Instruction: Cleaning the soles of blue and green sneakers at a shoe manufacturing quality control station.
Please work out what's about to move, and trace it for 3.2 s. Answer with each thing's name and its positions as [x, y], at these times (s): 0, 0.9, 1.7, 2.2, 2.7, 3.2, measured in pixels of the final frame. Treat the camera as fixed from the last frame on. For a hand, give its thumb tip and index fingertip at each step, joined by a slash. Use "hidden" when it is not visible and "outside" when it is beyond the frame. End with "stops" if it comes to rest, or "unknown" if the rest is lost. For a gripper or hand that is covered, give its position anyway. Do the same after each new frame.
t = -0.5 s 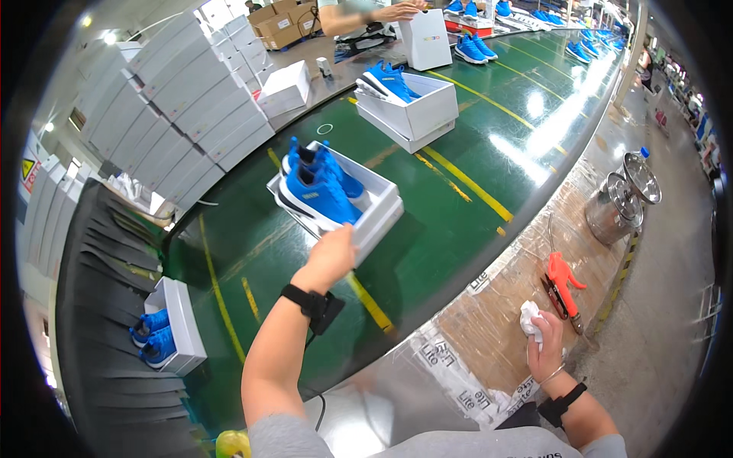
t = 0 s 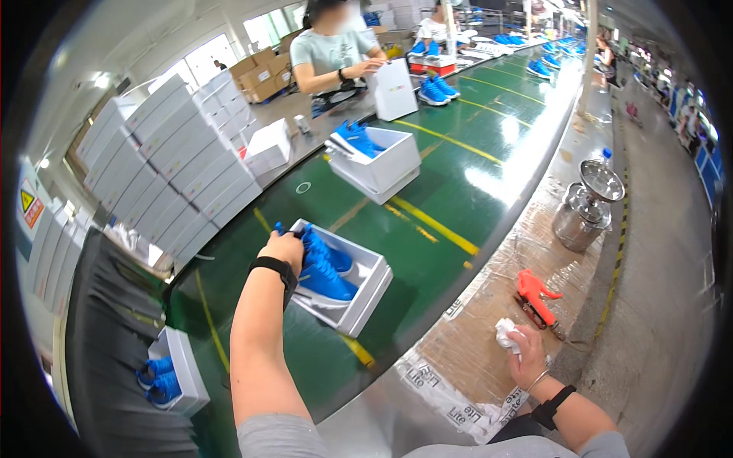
pair of blue sneakers with white soles: [321, 268] [426, 374] [454, 393] [455, 389] [430, 378] [434, 376]
crumpled white cloth: [507, 334] [536, 334] [404, 405] [409, 421] [457, 396] [487, 339]
left hand: [292, 280]/[293, 257] [382, 371]/[406, 369] [411, 400]/[423, 396] [408, 397]/[421, 392] [396, 390]/[418, 387] [405, 381]/[425, 377]
right hand: [513, 354]/[511, 335] [532, 342]/[539, 324] [434, 407]/[412, 405] [440, 422]/[416, 422] [477, 410]/[461, 407] [492, 355]/[485, 344]

